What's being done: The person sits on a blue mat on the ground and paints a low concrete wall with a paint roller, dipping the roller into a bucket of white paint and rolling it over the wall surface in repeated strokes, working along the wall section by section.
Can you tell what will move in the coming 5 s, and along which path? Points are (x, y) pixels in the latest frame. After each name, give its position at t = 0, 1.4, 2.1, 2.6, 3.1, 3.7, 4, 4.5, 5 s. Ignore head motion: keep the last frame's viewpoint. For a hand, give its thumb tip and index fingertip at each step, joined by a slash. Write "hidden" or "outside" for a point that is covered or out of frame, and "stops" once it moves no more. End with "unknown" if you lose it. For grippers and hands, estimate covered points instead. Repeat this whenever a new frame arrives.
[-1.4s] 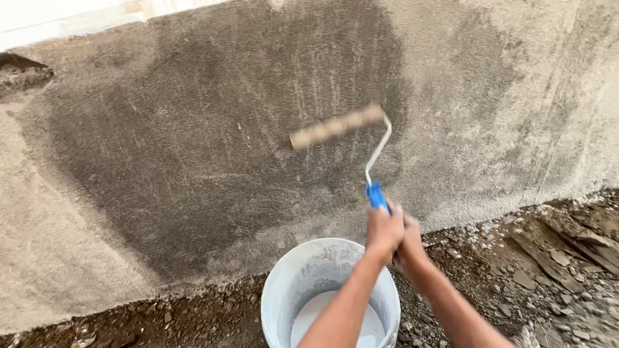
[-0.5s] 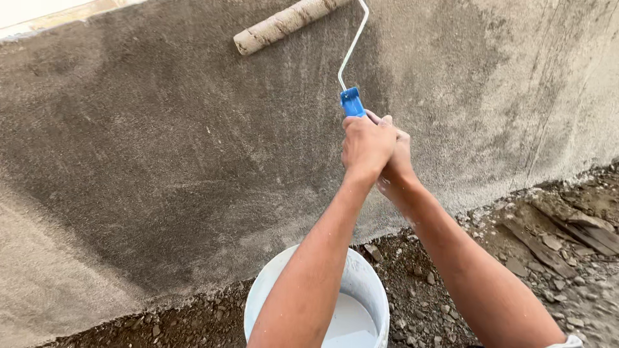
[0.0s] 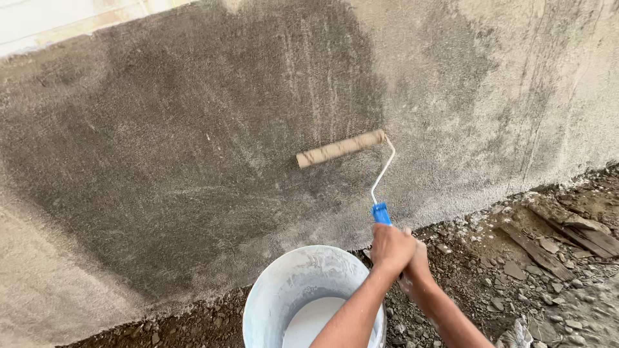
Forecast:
paint roller with blue handle: (378, 180) (396, 223) (398, 226) (375, 199) (353, 166) (253, 115) (337, 159) (393, 183) (254, 176)
left hand: (408, 228)/(385, 232) (420, 271)/(391, 265) (418, 266)/(416, 276) (400, 237)/(398, 247) (383, 206)/(386, 219) (297, 143)/(307, 156) (377, 186)/(383, 196) (433, 213)/(436, 225) (300, 191)/(314, 199)
right hand: (406, 227)/(392, 239) (415, 277)/(411, 287) (419, 280)/(411, 285) (403, 259)/(400, 256) (392, 227)/(392, 232) (304, 169)/(305, 168) (395, 205)/(389, 202) (447, 240)/(437, 223) (315, 214)/(306, 205)

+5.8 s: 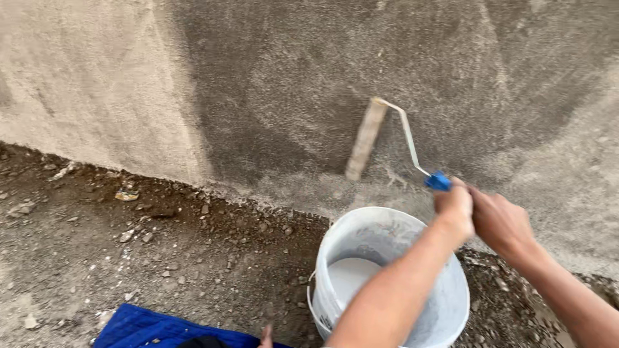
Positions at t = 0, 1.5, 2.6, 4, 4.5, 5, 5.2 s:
paint roller with blue handle: (411, 148) (238, 168) (299, 119) (326, 121) (306, 143) (317, 158) (344, 137)
left hand: (457, 177)/(466, 185) (271, 184)/(282, 189) (329, 180)/(331, 183) (336, 190)/(362, 188) (326, 193)/(334, 191) (344, 204)/(336, 207) (334, 204)/(335, 208)
right hand: (474, 208)/(463, 188) (281, 202)/(280, 183) (323, 184)/(328, 158) (346, 192)/(352, 167) (315, 195)/(328, 184) (331, 208)/(346, 197) (339, 216)/(353, 200)

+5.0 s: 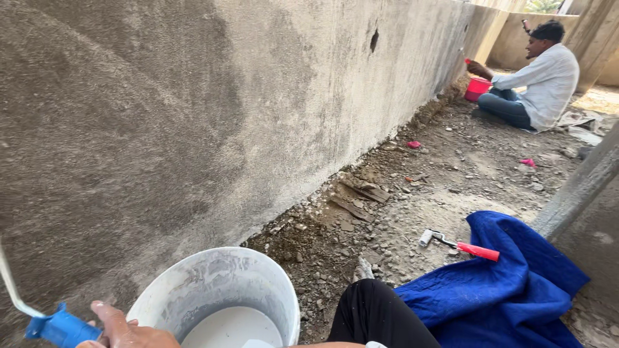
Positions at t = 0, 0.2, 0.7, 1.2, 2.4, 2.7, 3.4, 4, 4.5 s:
paint roller with blue handle: (15, 298) (36, 242) (107, 207) (140, 116) (191, 30) (213, 67) (250, 173) (229, 104) (252, 196)
left hand: (120, 303)/(115, 313) (102, 319)/(111, 319) (150, 297)/(116, 282) (146, 170)/(150, 191) (210, 76)/(200, 107) (231, 102)/(220, 123) (271, 198)/(264, 215) (249, 144)/(235, 155) (270, 225)/(260, 235)
right hand: (96, 333)/(108, 301) (112, 334)/(119, 297) (154, 314)/(158, 278) (162, 179)/(145, 187) (232, 104)/(210, 128) (249, 122)/(238, 145) (285, 207)/(278, 232) (261, 151)/(250, 178) (282, 231)/(279, 256)

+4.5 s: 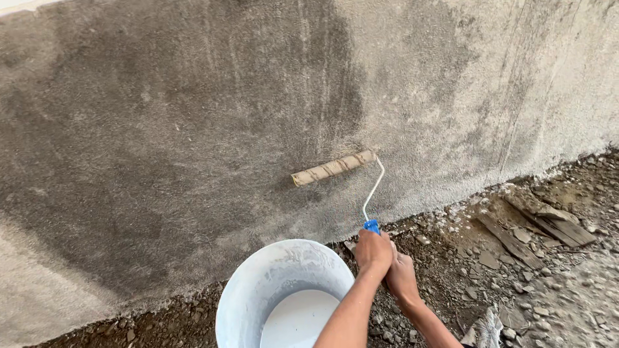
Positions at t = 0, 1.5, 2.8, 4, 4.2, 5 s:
paint roller with blue handle: (369, 197) (361, 189) (360, 195) (365, 195) (368, 193) (368, 216)
left hand: (382, 231)/(370, 238) (373, 227)/(359, 238) (375, 237)/(374, 252) (383, 233)/(386, 247) (388, 230)/(391, 249) (385, 257)/(390, 271)
right hand: (392, 243)/(382, 267) (379, 246)/(368, 254) (388, 243)/(374, 258) (395, 241)/(386, 260) (400, 236)/(389, 255) (395, 260)/(386, 279)

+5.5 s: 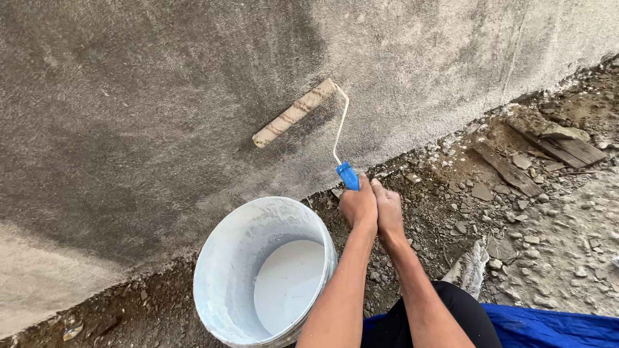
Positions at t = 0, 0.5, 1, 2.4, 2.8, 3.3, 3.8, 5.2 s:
paint roller with blue handle: (339, 137) (343, 153) (344, 158) (350, 177) (350, 167) (332, 138) (336, 146) (283, 82)
left hand: (363, 177)/(367, 191) (366, 191)/(370, 209) (365, 195)/(366, 213) (370, 212)/(373, 229) (369, 198)/(374, 219) (364, 177)/(366, 188) (362, 178)/(364, 190) (324, 178)/(318, 153)
right hand: (376, 183)/(366, 200) (377, 196)/(368, 213) (375, 199)/(365, 213) (383, 209)/(369, 235) (380, 199)/(372, 229) (373, 188)/(365, 207) (363, 192)/(352, 192) (305, 151)/(312, 122)

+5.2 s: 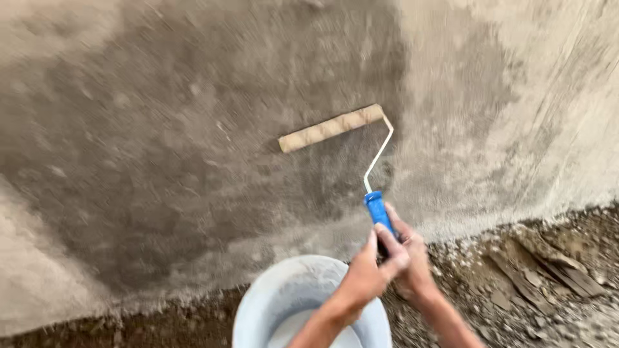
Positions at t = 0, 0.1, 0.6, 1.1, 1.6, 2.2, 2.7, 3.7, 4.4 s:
paint roller with blue handle: (373, 163) (370, 141) (348, 168) (338, 164) (325, 97) (338, 226) (357, 229) (355, 213) (370, 194)
left hand: (400, 257)/(387, 230) (395, 276)/(380, 233) (362, 322)/(346, 270) (359, 330)/(349, 270) (345, 325)/(335, 265) (392, 346)/(372, 311) outside/(385, 328) (379, 346)/(352, 306) (365, 324)/(341, 286)
right hand: (379, 226)/(385, 202) (379, 210)/(387, 184) (350, 226)/(354, 206) (341, 226)/(341, 204) (330, 169)/(336, 142) (343, 278)/(350, 259) (366, 279)/(369, 262) (351, 254)/(355, 269) (368, 223)/(360, 240)

